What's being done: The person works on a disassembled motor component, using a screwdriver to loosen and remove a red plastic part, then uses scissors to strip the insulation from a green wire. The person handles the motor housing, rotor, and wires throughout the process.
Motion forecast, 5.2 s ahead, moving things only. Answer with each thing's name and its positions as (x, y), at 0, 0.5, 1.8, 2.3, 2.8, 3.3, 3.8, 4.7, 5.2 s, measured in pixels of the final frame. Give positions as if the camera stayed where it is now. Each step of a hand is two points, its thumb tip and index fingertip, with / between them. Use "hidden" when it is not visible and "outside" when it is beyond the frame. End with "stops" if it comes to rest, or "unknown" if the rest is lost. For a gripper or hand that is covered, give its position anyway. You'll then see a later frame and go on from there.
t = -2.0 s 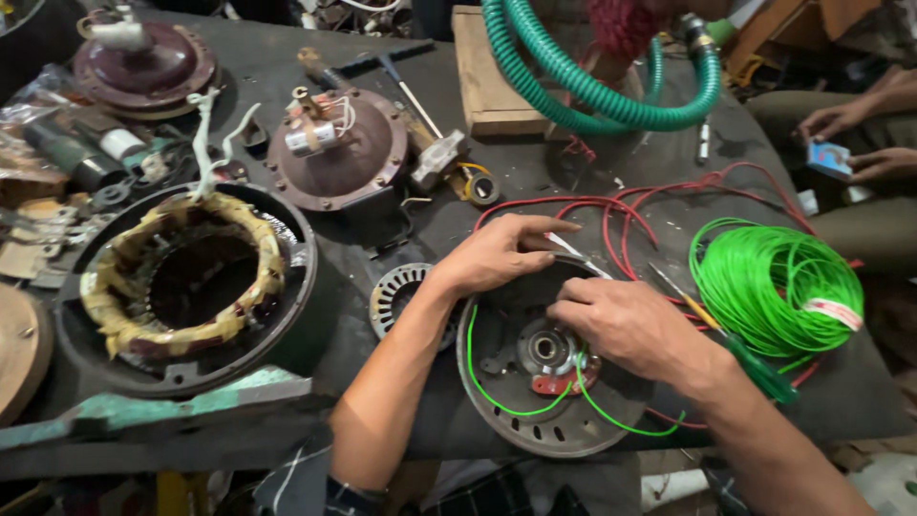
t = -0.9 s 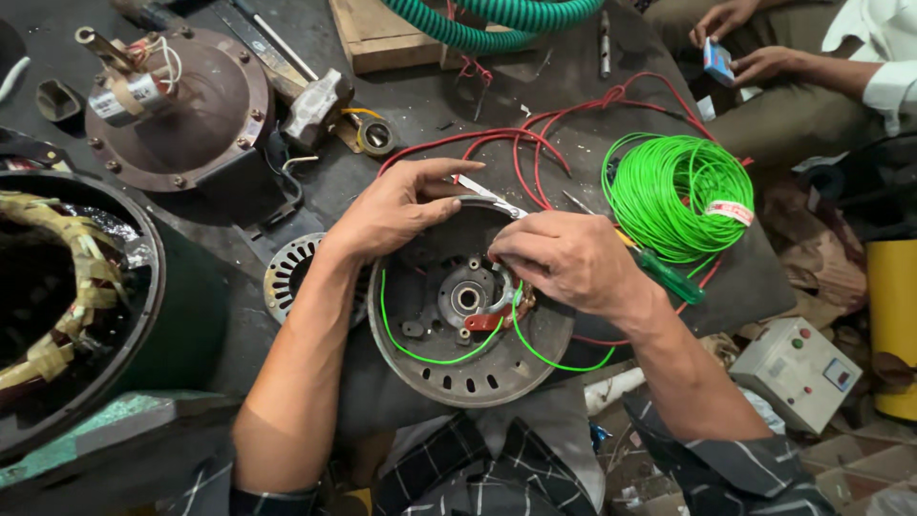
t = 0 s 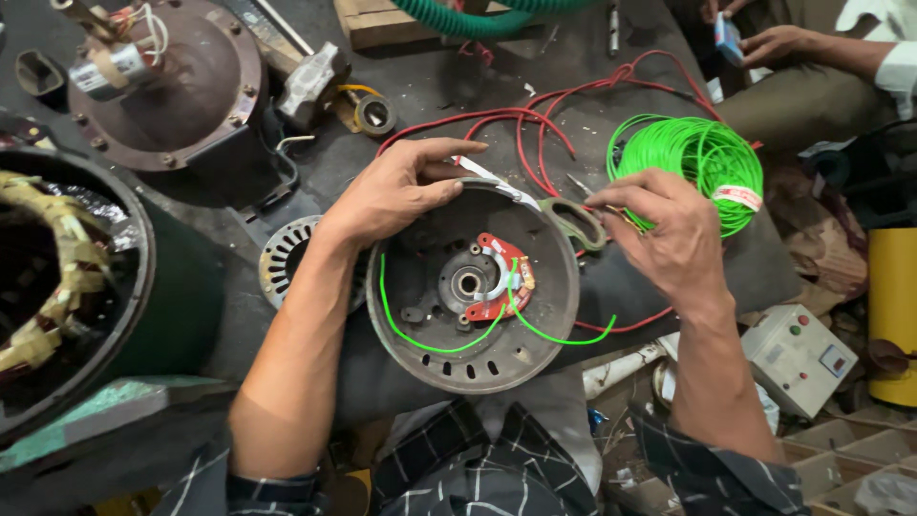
red switch plate with green wires: (512, 280) (512, 280) (502, 291) (601, 287) (786, 321) (644, 395) outside outside (507, 510)
green-handled scissors: (533, 204) (533, 204) (533, 204) (533, 204) (533, 204) (533, 204) (533, 204) (650, 220) (623, 426)
left hand: (455, 194)/(482, 148) (458, 190)/(480, 149) (456, 191)/(482, 148) (458, 191)/(480, 149) (451, 178)/(465, 127) (626, 459)/(602, 313) (548, 514)/(565, 427) (496, 502)/(526, 441) (498, 491)/(530, 434)
right hand: (603, 220)/(596, 198) (612, 273)/(613, 256) (491, 310)/(497, 239) (602, 333)/(614, 217) (853, 352)/(813, 267) (594, 437)/(640, 366) (597, 265)/(605, 232) (664, 270)/(672, 198) (702, 484)/(643, 418)

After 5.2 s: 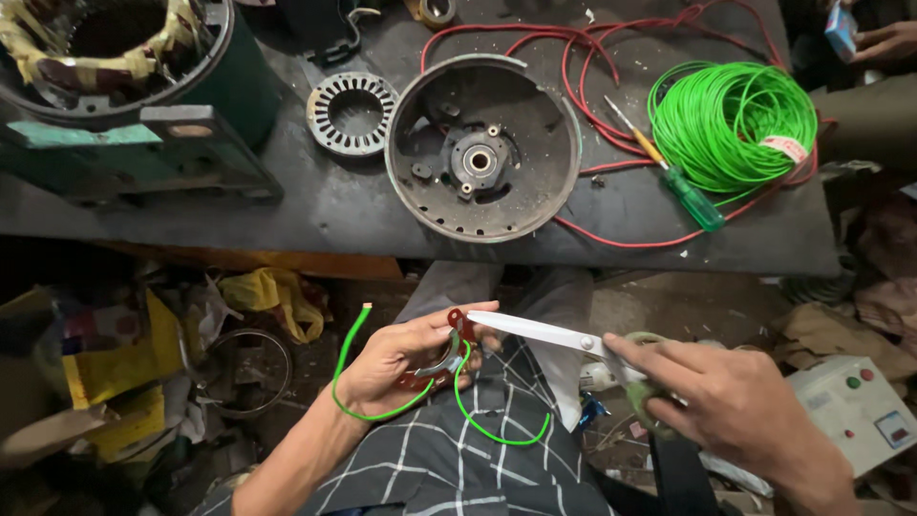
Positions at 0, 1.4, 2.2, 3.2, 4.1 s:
red switch plate with green wires: (450, 353) (455, 343) (437, 337) (429, 343) (431, 335)
green-handled scissors: (590, 345) (577, 402) (547, 394) (539, 398) (529, 373)
left hand: (445, 329)/(492, 308) (463, 328)/(489, 291) (438, 309)/(470, 288) (427, 301)/(469, 291) (431, 291)/(469, 280)
right hand: (651, 411)/(607, 332) (601, 462)/(566, 380) (584, 438)/(542, 381) (588, 424)/(521, 382) (576, 454)/(527, 365)

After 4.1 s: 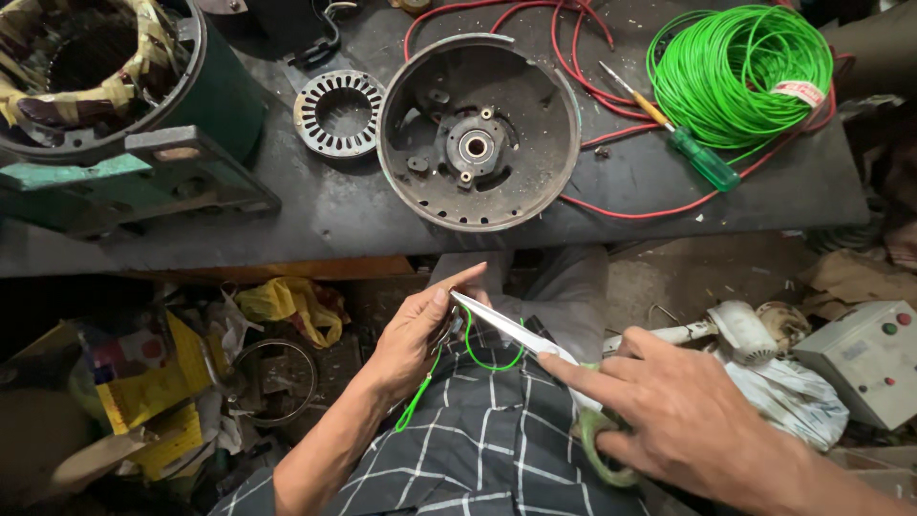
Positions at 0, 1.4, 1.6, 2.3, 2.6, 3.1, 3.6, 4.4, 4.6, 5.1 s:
green-handled scissors: (552, 358) (570, 357) (560, 373) (566, 366) (568, 355) (578, 340) (576, 334) (570, 334) (552, 310) (568, 335)
left hand: (444, 287)/(481, 270) (450, 298)/(484, 287) (450, 297)/(486, 292) (446, 291)/(486, 277) (443, 289)/(485, 277) (455, 291)/(496, 283) (449, 284)/(485, 269) (446, 281)/(481, 264) (449, 283)/(486, 265) (448, 277)/(484, 257)
right hand: (608, 435)/(549, 351) (620, 426)/(615, 344) (618, 434)/(586, 351) (634, 395)/(579, 376) (630, 388)/(579, 365) (635, 393)/(584, 338) (622, 367)/(571, 316) (610, 371)/(553, 319) (614, 353)/(561, 305) (591, 361)/(561, 316)

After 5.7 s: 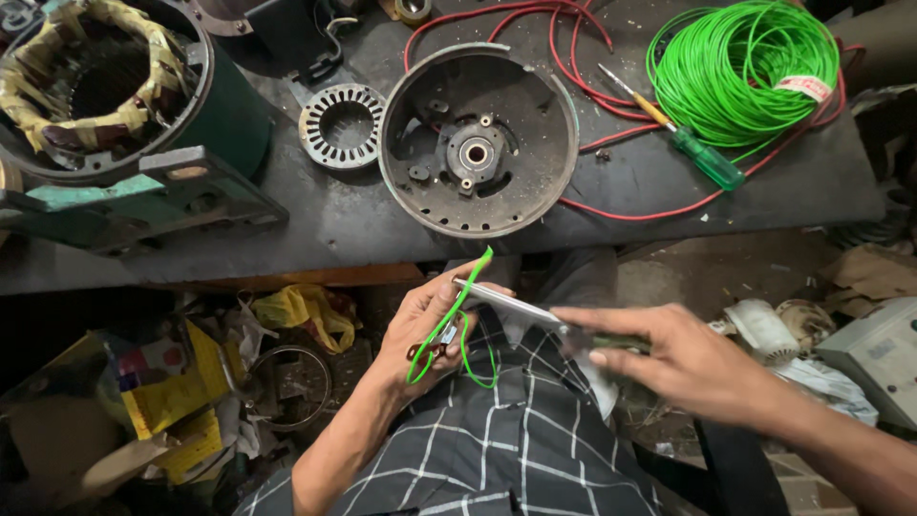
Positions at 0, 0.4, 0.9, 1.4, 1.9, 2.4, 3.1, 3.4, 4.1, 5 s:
green-handled scissors: (567, 331) (543, 309) (586, 304) (568, 345) (567, 299) (562, 342) (535, 318) (563, 346) (559, 350) (573, 352)
right hand: (606, 369)/(553, 315) (617, 352)/(555, 298) (615, 319)/(553, 295) (580, 368)/(531, 320) (595, 330)/(537, 285) (571, 366)/(525, 316) (574, 369)/(524, 312) (580, 379)/(528, 321) (566, 378)/(521, 323) (587, 378)/(535, 334)

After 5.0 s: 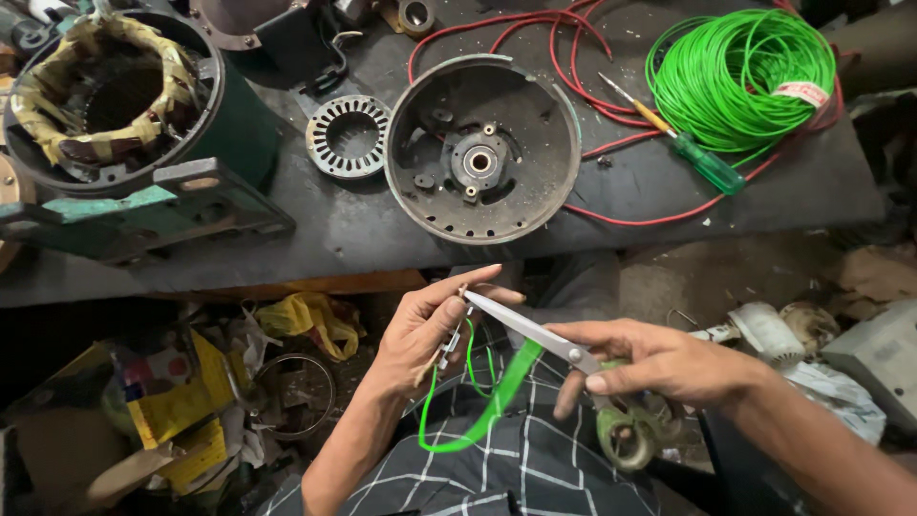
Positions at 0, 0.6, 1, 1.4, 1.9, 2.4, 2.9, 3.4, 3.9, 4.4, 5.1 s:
red switch plate with green wires: (451, 338) (448, 311) (446, 298) (450, 297) (446, 302) (439, 302) (438, 297) (435, 298) (443, 305) hidden hidden
green-handled scissors: (579, 357) (636, 318) (605, 344) (580, 352) (573, 349) (569, 335) (558, 331) (560, 331) (556, 329) (556, 336) (565, 331)
left hand: (460, 298)/(491, 269) (456, 297)/(442, 234) (462, 301)/(460, 265) (463, 300)/(471, 270) (465, 298)/(470, 260) (462, 296)/(462, 258) (459, 291)/(460, 256) (455, 293)/(456, 258) (458, 301)/(460, 268) (454, 298)/(456, 269) (464, 293)/(467, 265)
right hand: (593, 383)/(540, 339) (659, 367)/(640, 314) (643, 390)/(622, 346) (618, 390)/(594, 351) (616, 390)/(587, 352) (608, 370)/(575, 328) (610, 384)/(570, 333) (585, 371)/(557, 322) (605, 375)/(567, 326) (580, 366)/(558, 330) (588, 366)/(560, 327)

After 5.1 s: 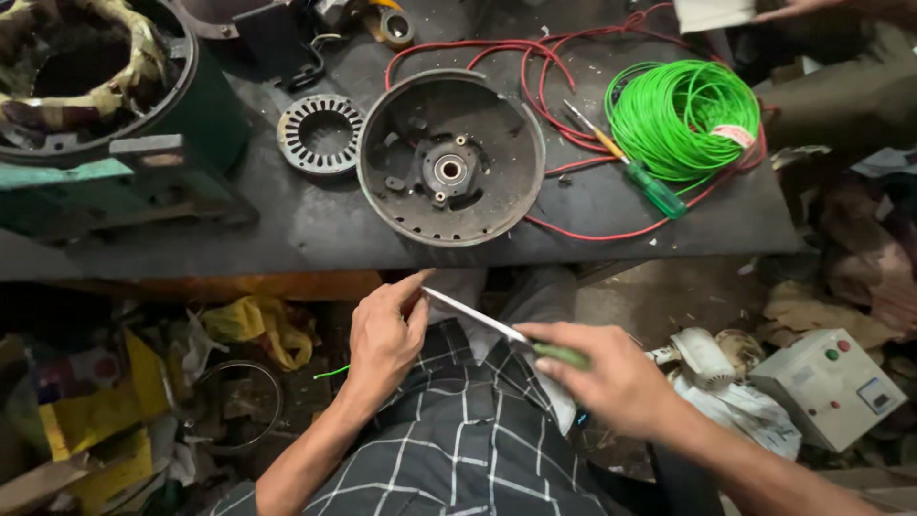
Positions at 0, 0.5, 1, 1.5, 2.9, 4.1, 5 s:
red switch plate with green wires: hidden hidden (423, 306) (404, 319) (392, 288) (398, 292) (383, 284)
green-handled scissors: (520, 338) (524, 353) (511, 372) (525, 332) (525, 303) (517, 311) (519, 303)
left hand: (425, 298)/(429, 270) (428, 298)/(435, 273) (435, 308)/(447, 279) (396, 285)/(432, 256) (383, 284)/(346, 203) (392, 279)/(373, 206) (379, 267)/(359, 191)
right hand: (541, 372)/(516, 335) (570, 452)/(536, 356) (580, 478)/(507, 439) (589, 428)/(550, 394) (603, 307)/(575, 271) (573, 396)/(537, 372) (569, 378)/(538, 357)

